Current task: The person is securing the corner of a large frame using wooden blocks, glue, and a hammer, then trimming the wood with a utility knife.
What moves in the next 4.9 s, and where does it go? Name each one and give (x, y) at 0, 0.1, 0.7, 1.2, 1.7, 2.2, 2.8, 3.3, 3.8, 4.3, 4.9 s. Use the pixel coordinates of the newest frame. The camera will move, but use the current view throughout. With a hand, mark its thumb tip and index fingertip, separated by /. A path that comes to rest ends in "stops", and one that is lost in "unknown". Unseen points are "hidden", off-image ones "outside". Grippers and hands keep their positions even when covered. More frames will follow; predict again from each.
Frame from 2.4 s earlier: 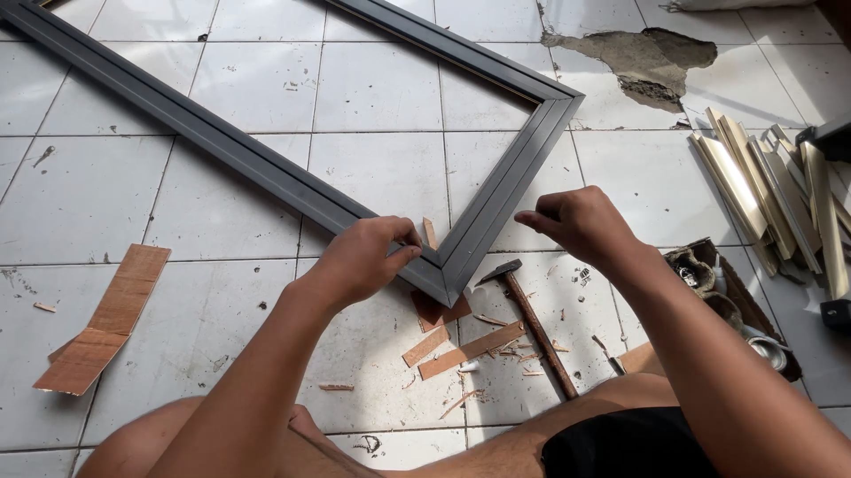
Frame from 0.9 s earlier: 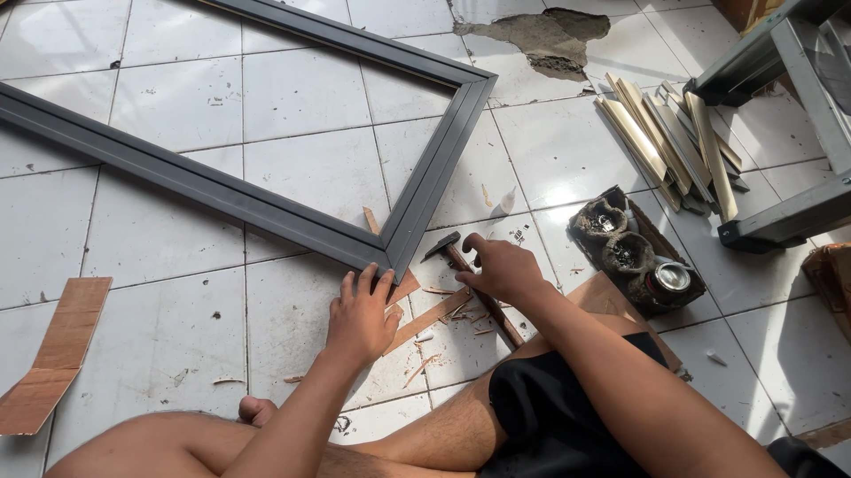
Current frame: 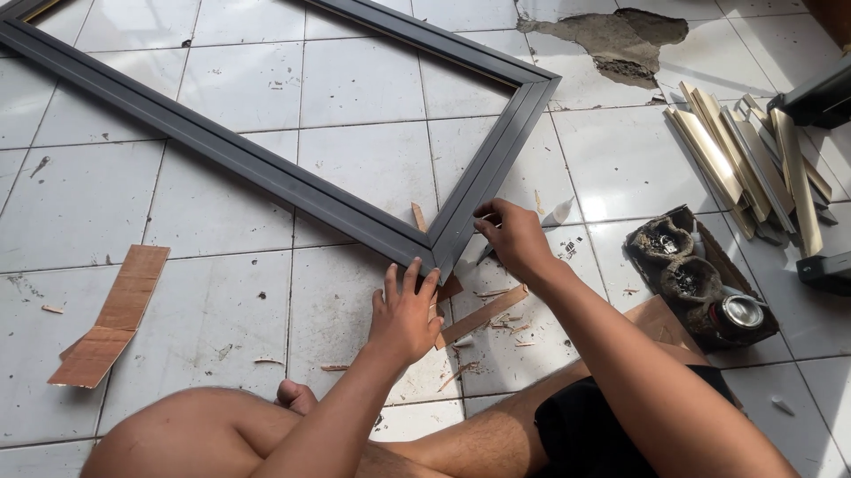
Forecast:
wooden-handled hammer: (489, 252) (489, 252) (489, 252) hidden hidden hidden hidden (500, 259) (546, 224) (458, 262) (441, 261)
left hand: (436, 319)/(433, 274) (436, 318)/(433, 274) (440, 313)/(428, 266) (441, 315)/(429, 269) (439, 315)/(429, 269) (439, 315)/(429, 268) (440, 315)/(428, 268) (440, 322)/(432, 275) (441, 328)/(438, 275) (442, 308)/(429, 264) (450, 301)/(428, 256)
right hand: (478, 224)/(478, 215) (464, 217)/(460, 210) (430, 236)/(428, 234) (423, 246)/(424, 223) (429, 229)/(427, 219) (431, 236)/(418, 219) (430, 235)/(426, 197) (494, 253)/(501, 232) (545, 236)/(545, 219) (473, 278)/(462, 234) (465, 282)/(447, 244)

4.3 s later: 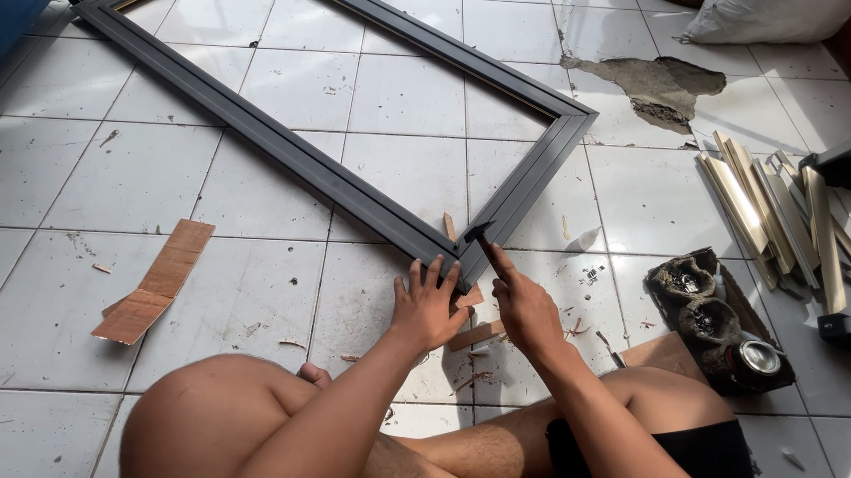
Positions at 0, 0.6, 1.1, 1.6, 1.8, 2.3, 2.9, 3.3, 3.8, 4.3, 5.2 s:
wooden-handled hammer: (493, 260) (474, 265) (475, 260) (488, 249) (473, 263) (490, 251) (483, 254) (477, 263) (511, 279) (528, 310) (528, 310)
left hand: (463, 311)/(455, 269) (472, 305)/(455, 261) (474, 308)/(455, 261) (480, 307)/(454, 260) (478, 309)/(454, 262) (481, 307)/(454, 260) (483, 308)/(455, 260) (474, 306)/(455, 259) (477, 312)/(455, 260) (478, 335)/(461, 277) (408, 337)/(401, 318)
right hand: (499, 284)/(493, 242) (490, 288)/(477, 250) (490, 282)/(477, 249) (493, 275)/(489, 233) (486, 282)/(472, 251) (494, 273)/(491, 232) (490, 274)/(482, 235) (489, 283)/(478, 248) (507, 280)/(514, 265) (528, 294)/(546, 284) (508, 313)/(512, 307)

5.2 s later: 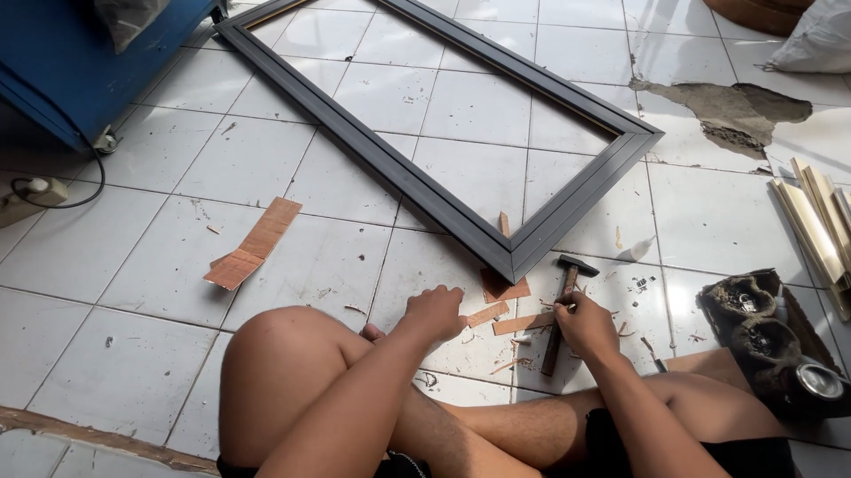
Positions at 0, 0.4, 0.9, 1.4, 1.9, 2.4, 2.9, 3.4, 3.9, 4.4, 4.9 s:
rectangular plywood sheet: (707, 365) (707, 365) (746, 396) (727, 294) (549, 289) (555, 311) (548, 285) (525, 274) (535, 300) (568, 323) (563, 313)
thin plywood sliver: hidden hidden hidden (733, 285) (549, 279) (543, 300) (537, 285) outside stops
left hand: (461, 319)/(455, 303) (520, 334)/(537, 287) (524, 349)/(542, 309) (552, 324)/(560, 306) (519, 317)/(521, 282) (535, 312)/(541, 289) (517, 286)/(522, 270) (497, 277)/(499, 262) (513, 291)/(516, 291) (561, 319)/(565, 320) (562, 318)/(560, 315)
right hand: (559, 309)/(563, 306) (771, 354)/(779, 346) (792, 455)/(818, 454) (817, 331)/(798, 314) (555, 309)/(572, 264) (550, 309)/(559, 298) (567, 292)/(574, 259) (730, 259)/(706, 258) (734, 298)/(738, 291) (727, 466)/(751, 435) outside

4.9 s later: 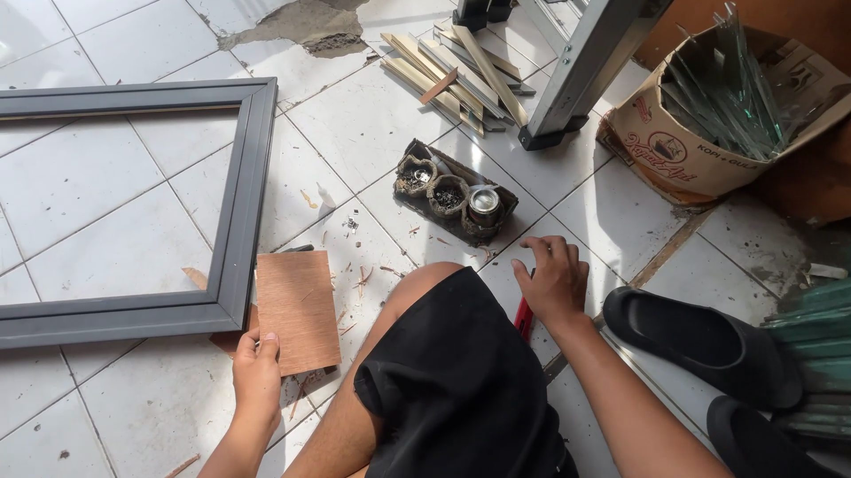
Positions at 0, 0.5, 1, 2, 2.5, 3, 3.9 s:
rectangular plywood sheet: (298, 311) (229, 325) (147, 425) outside outside outside outside
red utility knife: (524, 319) (520, 244) (165, 365) (31, 472) (51, 456) outside outside
left hand: (270, 337)/(275, 330) (200, 362)/(208, 353) (91, 431)/(87, 439) outside outside outside outside
right hand: (518, 265)/(526, 244) (514, 245)/(506, 257) (179, 390)/(189, 382) outside/(84, 461) (37, 475)/(92, 450) outside/(163, 477) outside/(6, 461)

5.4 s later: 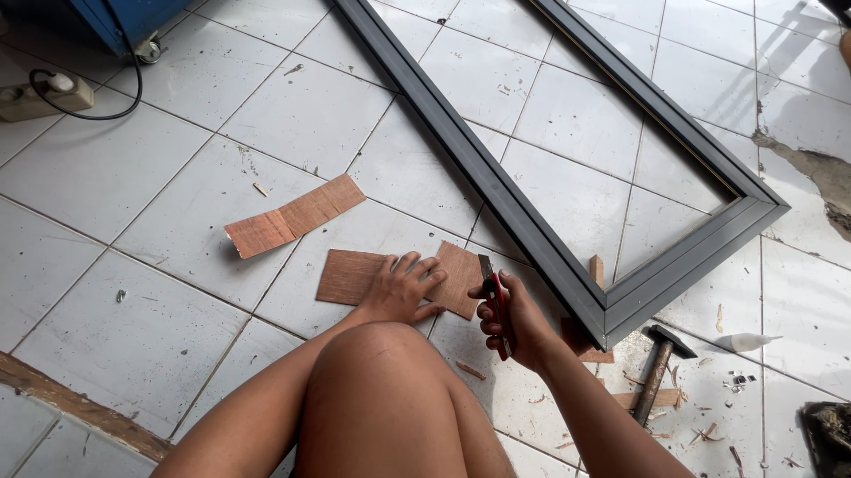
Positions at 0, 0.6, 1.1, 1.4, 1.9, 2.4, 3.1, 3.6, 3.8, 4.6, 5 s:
red utility knife: (496, 303) (469, 296) (468, 296) (471, 295) (477, 292) (472, 296) (472, 280) (472, 265) (489, 275) (515, 311) (510, 293)
left hand: (442, 304)/(444, 275) (444, 304)/(455, 268) (444, 302)/(456, 267) (446, 303)/(457, 267) (445, 303)/(456, 265) (446, 304)/(457, 268) (475, 333)/(478, 264) (448, 235)/(450, 252) (476, 250)/(470, 243) (528, 321)/(519, 278) (511, 313)/(516, 264)
right hand: (502, 271)/(472, 293) (473, 299)/(487, 304) (474, 297)/(486, 299) (474, 299)/(486, 303) (479, 296)/(487, 296) (476, 299)/(488, 301) (473, 292)/(486, 290) (469, 280)/(478, 276) (500, 263)/(492, 258) (528, 265)/(525, 299) (505, 277)/(492, 294)

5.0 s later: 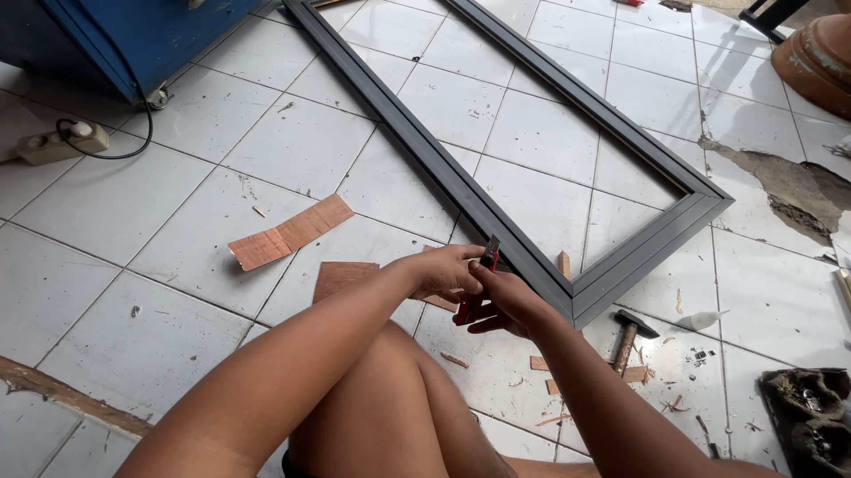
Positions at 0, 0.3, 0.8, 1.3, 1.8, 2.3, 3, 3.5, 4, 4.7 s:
small square plywood piece: (437, 289) (437, 289) (433, 271) (422, 272) (422, 274) (431, 270) (433, 279) (427, 274) (428, 247) (418, 254)
red utility knife: (479, 279) (459, 279) (454, 266) (423, 247) (423, 252) (433, 273) (458, 324) (476, 307) (462, 255) (420, 232)
left hand: (476, 292)/(482, 253) (398, 305)/(417, 287) (418, 295)/(415, 284) (416, 293)/(411, 276) (417, 293)/(411, 275) (415, 295)/(409, 281) (420, 301)/(408, 285) (406, 298)/(423, 264) (407, 255)/(400, 225) (411, 257)/(407, 265)
right hand: (473, 265)/(466, 284) (457, 291)/(451, 279) (448, 274)/(453, 283) (412, 252)/(429, 266) (418, 262)/(433, 275) (433, 284)/(447, 296) (457, 335)/(472, 346) (474, 315)/(471, 334) (455, 261)/(457, 278) (414, 239)/(428, 250)

